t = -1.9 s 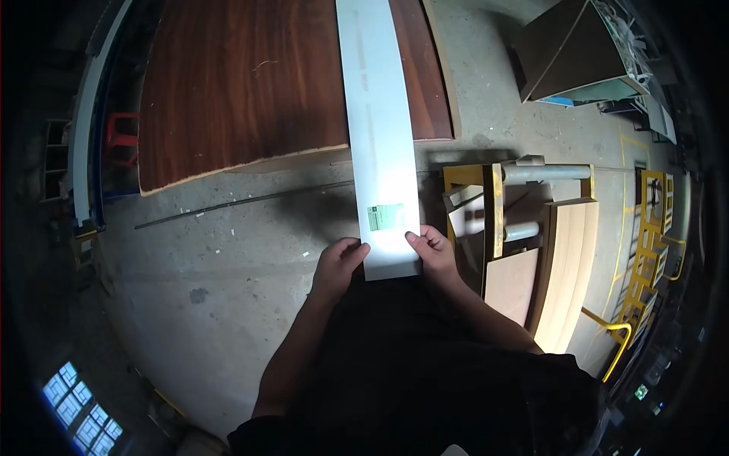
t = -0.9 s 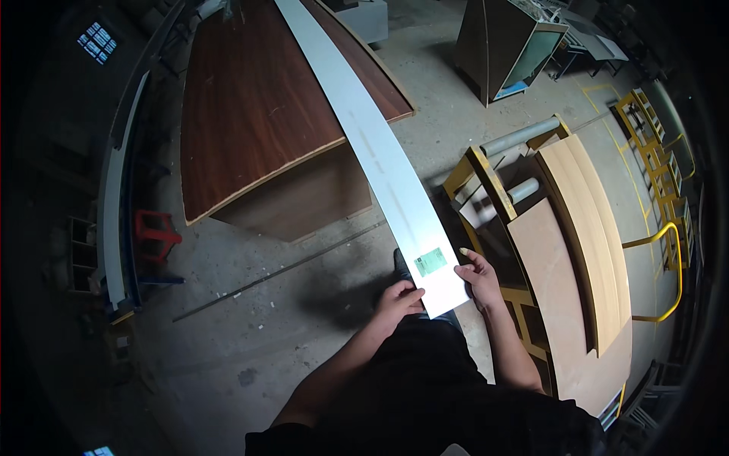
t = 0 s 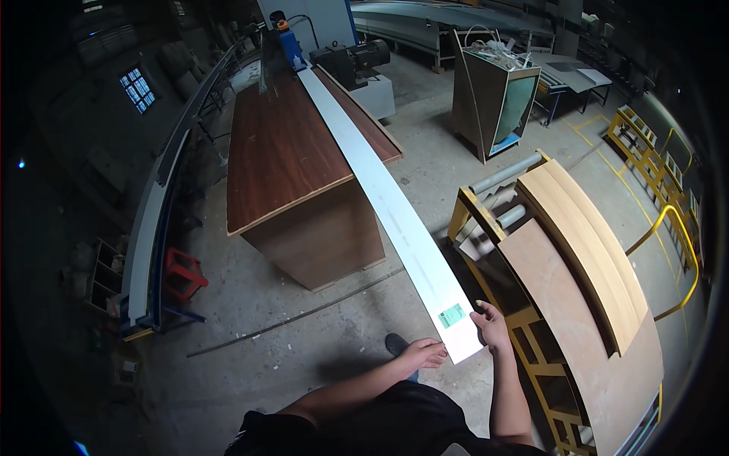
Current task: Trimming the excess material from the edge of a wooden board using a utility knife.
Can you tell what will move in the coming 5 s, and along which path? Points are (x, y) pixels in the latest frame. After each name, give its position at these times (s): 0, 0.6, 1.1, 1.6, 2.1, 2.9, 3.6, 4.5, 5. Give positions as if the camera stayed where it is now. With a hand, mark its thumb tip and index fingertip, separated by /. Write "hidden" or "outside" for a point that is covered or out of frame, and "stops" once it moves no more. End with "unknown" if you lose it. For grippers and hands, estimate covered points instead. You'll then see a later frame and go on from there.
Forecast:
long white board: (374, 177) (385, 182) (394, 190) (411, 238) (393, 292) (390, 314) (394, 283) (356, 239) (323, 192)
left hand: (441, 344)/(444, 346) (401, 352)/(405, 353) (404, 281)/(409, 284) (423, 279)/(437, 282) (434, 326)/(437, 333) (393, 349)/(408, 345) (405, 339)/(410, 337) (368, 299)/(373, 299) (326, 271)/(335, 275)
right hand: (470, 315)/(477, 304) (481, 325)/(487, 313) (497, 362)/(508, 348) (537, 449)/(549, 438) outside (511, 442)/(519, 439) (516, 441)/(524, 436) (495, 402)/(507, 396) (391, 302)/(409, 301)

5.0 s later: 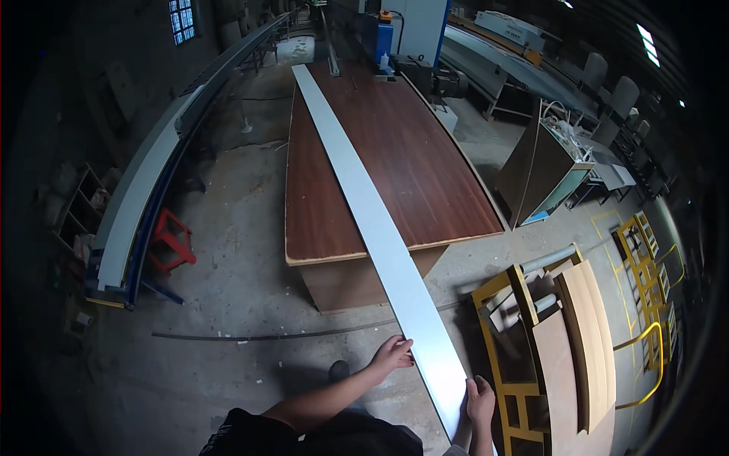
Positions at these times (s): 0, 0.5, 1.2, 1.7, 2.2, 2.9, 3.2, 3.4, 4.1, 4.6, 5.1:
long white board: (370, 217) (340, 208) (334, 218) (376, 207) (316, 206) (316, 206) (316, 206) (316, 206) (316, 206) (273, 245) (268, 197)
blue utility knife: hidden hidden hidden hidden hidden hidden (260, 222) (235, 200) (241, 260) (251, 358) (258, 348)
left hand: (410, 340)/(410, 341) (350, 314)/(332, 292) (324, 328)/(310, 302) (272, 319)/(283, 310) (194, 298)/(198, 299) (152, 244)/(160, 243) (228, 184)/(232, 188) (246, 185)/(258, 192) (262, 253)/(260, 251) (325, 341)/(355, 349) (311, 343)/(320, 358)
right hand: (470, 381)/(479, 379) (382, 331)/(399, 316) (346, 334)/(372, 319) (351, 313)/(376, 295) (251, 279)/(260, 277) (310, 253)/(313, 255) (253, 216)/(259, 220) (225, 192)/(241, 198) (234, 259)/(251, 271) (246, 357)/(260, 370) (252, 345)/(263, 359)

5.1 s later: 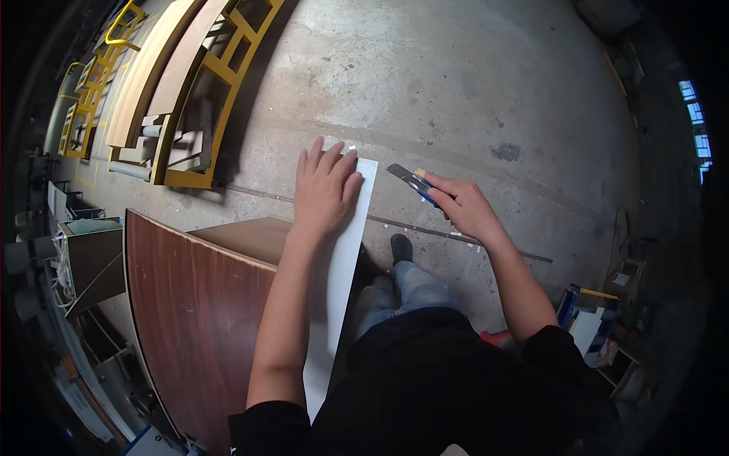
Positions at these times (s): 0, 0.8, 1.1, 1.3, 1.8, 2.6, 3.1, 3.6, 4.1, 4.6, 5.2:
blue utility knife: (424, 188) (397, 232) (400, 235) (397, 233) (397, 226) (397, 235) (392, 261) (392, 251) (395, 247) (394, 250) (391, 264)
left hand: (349, 172)/(345, 147) (351, 221)/(354, 213) (358, 228)/(361, 220) (356, 224)/(359, 217) (358, 218)/(359, 214) (357, 224)/(361, 220) (351, 253)/(355, 250) (355, 242)/(359, 239) (358, 239)/(358, 233) (356, 240)/(357, 237) (351, 255)/(355, 252)
right hand: (430, 192)/(422, 173) (405, 233)/(394, 219) (405, 235)/(392, 220) (401, 232)/(386, 220) (401, 226)/(387, 216) (405, 235)/(387, 224) (399, 261)/(383, 252) (393, 253)/(389, 237) (396, 244)/(382, 234) (395, 246)/(381, 239) (394, 263)/(380, 255)

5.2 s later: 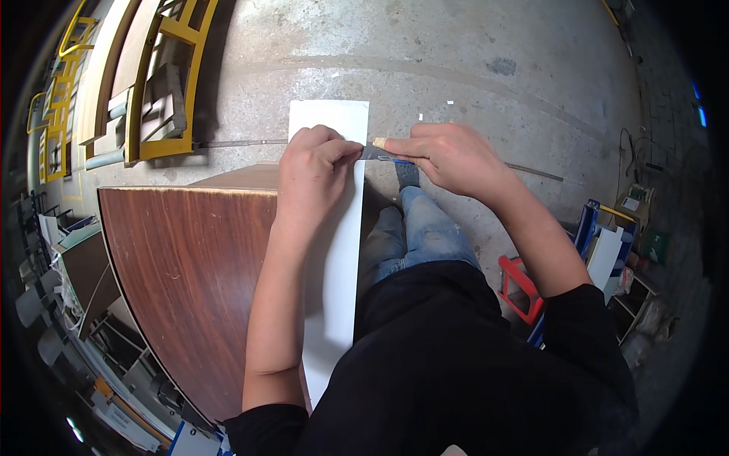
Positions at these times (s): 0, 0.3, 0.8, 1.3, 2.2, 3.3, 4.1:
blue utility knife: (406, 158) (404, 174) (403, 193) (400, 156) (399, 178) (397, 208) (389, 260)
left hand: (351, 154)/(355, 148) (350, 169)/(354, 162) (349, 186)/(351, 181) (354, 149)/(353, 145) (352, 170)/(351, 167) (349, 203)/(350, 200) (343, 257)/(343, 254)
right hand: (408, 155)/(388, 150) (408, 171)/(387, 165) (406, 188)/(382, 178) (390, 154)/(378, 142) (394, 177)/(381, 167) (389, 210)/(378, 197) (384, 261)/(369, 250)

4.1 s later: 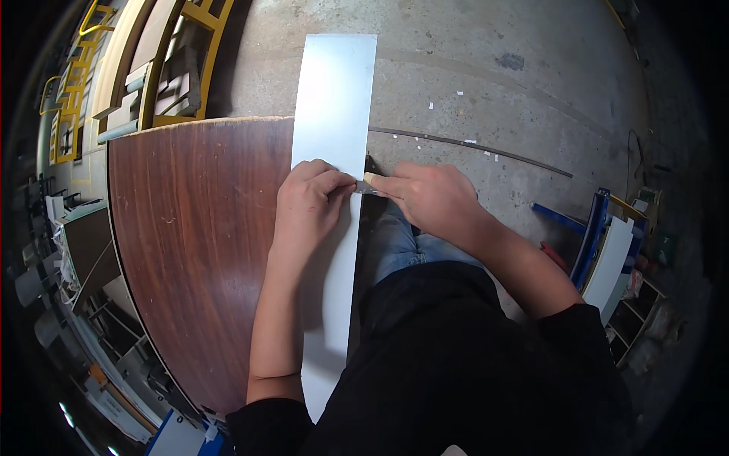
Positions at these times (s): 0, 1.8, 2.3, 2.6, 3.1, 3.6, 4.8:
blue utility knife: (396, 193) (397, 341) (376, 314) (385, 307) (386, 297) (385, 300) (383, 309)
left hand: (347, 187)/(348, 183) (357, 344)/(343, 324) (332, 321)/(327, 312) (347, 301)/(344, 298) (347, 296)/(341, 296) (345, 297)/(340, 296) (345, 306)/(340, 306)
right hand: (391, 192)/(375, 182) (390, 350)/(384, 325) (371, 319)/(365, 299) (369, 310)/(361, 294) (366, 299)/(366, 285) (365, 303)/(366, 289) (365, 313)/(364, 300)

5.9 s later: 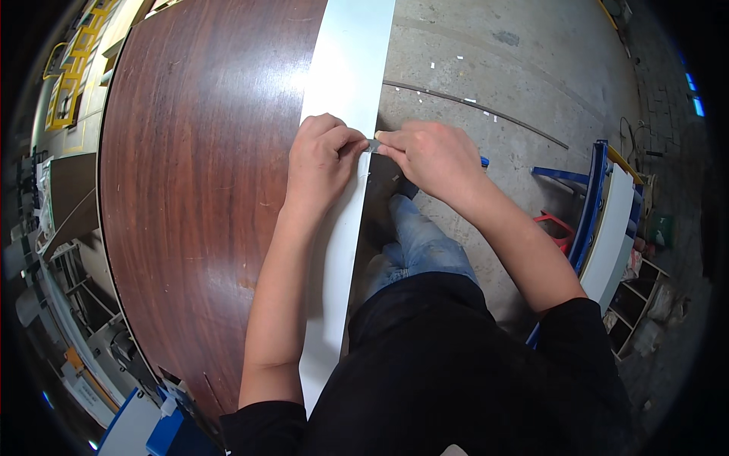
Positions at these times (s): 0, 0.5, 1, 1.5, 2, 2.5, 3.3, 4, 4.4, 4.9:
blue utility knife: (410, 152) (408, 157) (404, 180) (413, 242) (410, 168) (408, 162) (412, 138) (409, 141) (414, 128) (416, 131)
left hand: (361, 144)/(356, 139) (359, 151)/(355, 147) (357, 172)/(352, 169) (366, 191)/(359, 155) (359, 225)/(362, 204) (342, 169)/(326, 134) stops
right hand: (385, 152)/(385, 141) (385, 159)/(386, 147) (382, 182)/(383, 171) (399, 255)/(398, 221) (398, 167)/(407, 177) (374, 142)/(400, 164) (375, 121)/(406, 146) (371, 128)/(405, 147) (374, 118)/(406, 141) (376, 115)/(407, 137)

